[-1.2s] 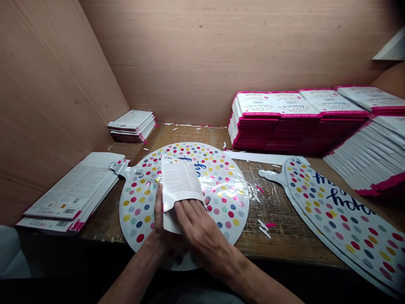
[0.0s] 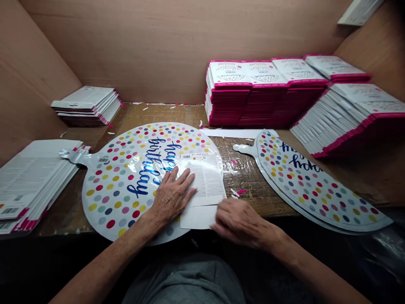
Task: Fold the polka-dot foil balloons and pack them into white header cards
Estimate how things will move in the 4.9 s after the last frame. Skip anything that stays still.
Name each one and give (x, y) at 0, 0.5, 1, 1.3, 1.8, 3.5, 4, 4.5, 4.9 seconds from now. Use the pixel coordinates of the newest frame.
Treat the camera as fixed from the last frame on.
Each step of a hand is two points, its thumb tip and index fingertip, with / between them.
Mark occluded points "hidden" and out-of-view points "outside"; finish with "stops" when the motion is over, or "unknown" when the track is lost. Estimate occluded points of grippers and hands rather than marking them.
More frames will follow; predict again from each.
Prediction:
white header card packet: (202, 189) (199, 188) (203, 178) (210, 185) (181, 177) (181, 161) (81, 96) (72, 98) (72, 98)
polka-dot happy birthday foil balloon: (153, 179) (153, 179) (153, 179) (153, 179) (153, 179) (153, 179) (153, 179) (153, 179) (169, 183)
left hand: (194, 190)/(195, 177) (197, 224)/(196, 212) (196, 194)/(188, 193) (198, 195)/(189, 189) (182, 192)/(178, 186) (169, 180)/(173, 180) (82, 115)/(80, 116) (91, 147)/(84, 157) (96, 197)/(100, 206)
right hand: (209, 222)/(220, 222) (214, 223)/(207, 214) (207, 201)/(209, 198) (213, 221)/(205, 210) (213, 189)/(210, 171) (188, 190)/(187, 196) unknown

